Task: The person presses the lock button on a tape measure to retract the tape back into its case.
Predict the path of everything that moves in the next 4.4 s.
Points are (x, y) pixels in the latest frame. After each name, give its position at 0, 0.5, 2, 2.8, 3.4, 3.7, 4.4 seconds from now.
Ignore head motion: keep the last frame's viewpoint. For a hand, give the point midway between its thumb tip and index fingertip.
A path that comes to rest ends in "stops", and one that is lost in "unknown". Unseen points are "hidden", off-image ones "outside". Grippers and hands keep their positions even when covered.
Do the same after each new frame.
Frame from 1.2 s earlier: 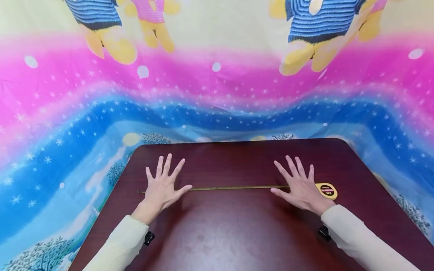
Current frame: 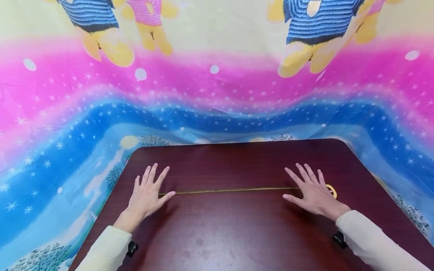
yellow tape measure: (330, 191) (330, 191) (330, 191) (315, 189) (323, 188) (324, 188) (320, 187)
left hand: (173, 181) (167, 181) (149, 191) (143, 192) (141, 187) (138, 187) (136, 188)
right hand: (288, 183) (293, 184) (307, 194) (316, 189) (324, 193) (323, 193) (319, 193)

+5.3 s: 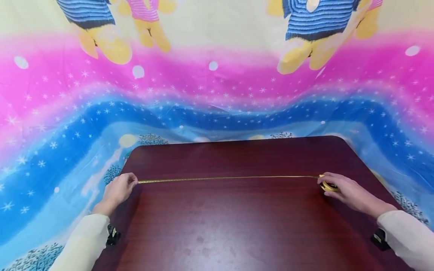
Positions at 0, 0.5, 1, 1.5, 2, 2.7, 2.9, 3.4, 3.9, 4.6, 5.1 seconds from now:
yellow tape measure: (328, 184) (329, 182) (330, 184) (326, 182) (322, 183) (315, 180) (311, 183) (307, 182) (301, 182) (294, 181) (291, 181)
left hand: (138, 182) (137, 182) (137, 183) (140, 183) (140, 184) (139, 184) (141, 183) (144, 185) (148, 184) (149, 187) (150, 187)
right hand: (325, 189) (326, 183) (328, 185) (324, 184) (320, 185) (312, 181) (308, 184) (305, 184) (299, 184) (292, 184) (288, 183)

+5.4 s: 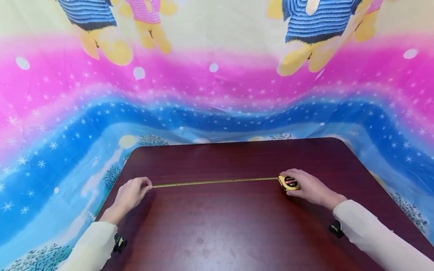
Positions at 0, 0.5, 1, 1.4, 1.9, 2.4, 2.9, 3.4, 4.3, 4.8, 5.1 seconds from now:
yellow tape measure: (289, 183) (286, 181) (284, 182) (281, 182) (280, 182) (279, 183) (279, 183) (277, 182) (274, 180) (271, 180) (269, 181)
left hand: (153, 188) (156, 186) (156, 187) (158, 187) (162, 186) (163, 187) (166, 187) (169, 187) (173, 186) stops

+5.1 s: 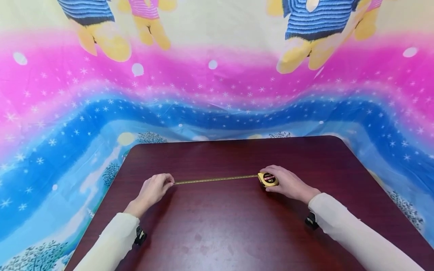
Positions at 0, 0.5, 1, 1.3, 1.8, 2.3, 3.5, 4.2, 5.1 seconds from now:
yellow tape measure: (268, 179) (264, 179) (262, 181) (260, 180) (258, 181) (257, 182) (250, 183) (245, 183) (242, 184)
left hand: (174, 184) (177, 184) (181, 184) (182, 185) (185, 186) (187, 186) (197, 186) (200, 185) (209, 185)
right hand: (265, 181) (261, 182) (259, 183) (258, 184) (256, 184) (255, 185) (248, 185) (243, 185) (239, 187)

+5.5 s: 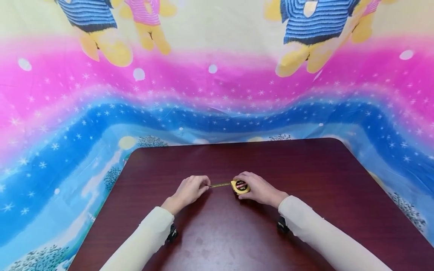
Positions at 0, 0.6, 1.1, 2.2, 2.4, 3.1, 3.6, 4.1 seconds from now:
yellow tape measure: (240, 187) (236, 187) (235, 187) (233, 191) (232, 191) (236, 186) (243, 180) (255, 176)
left hand: (212, 187) (215, 187) (221, 187) (225, 189) (225, 188) (225, 184) (216, 186) (209, 188)
right hand: (238, 189) (234, 190) (234, 190) (231, 193) (231, 192) (234, 188) (241, 181) (252, 177)

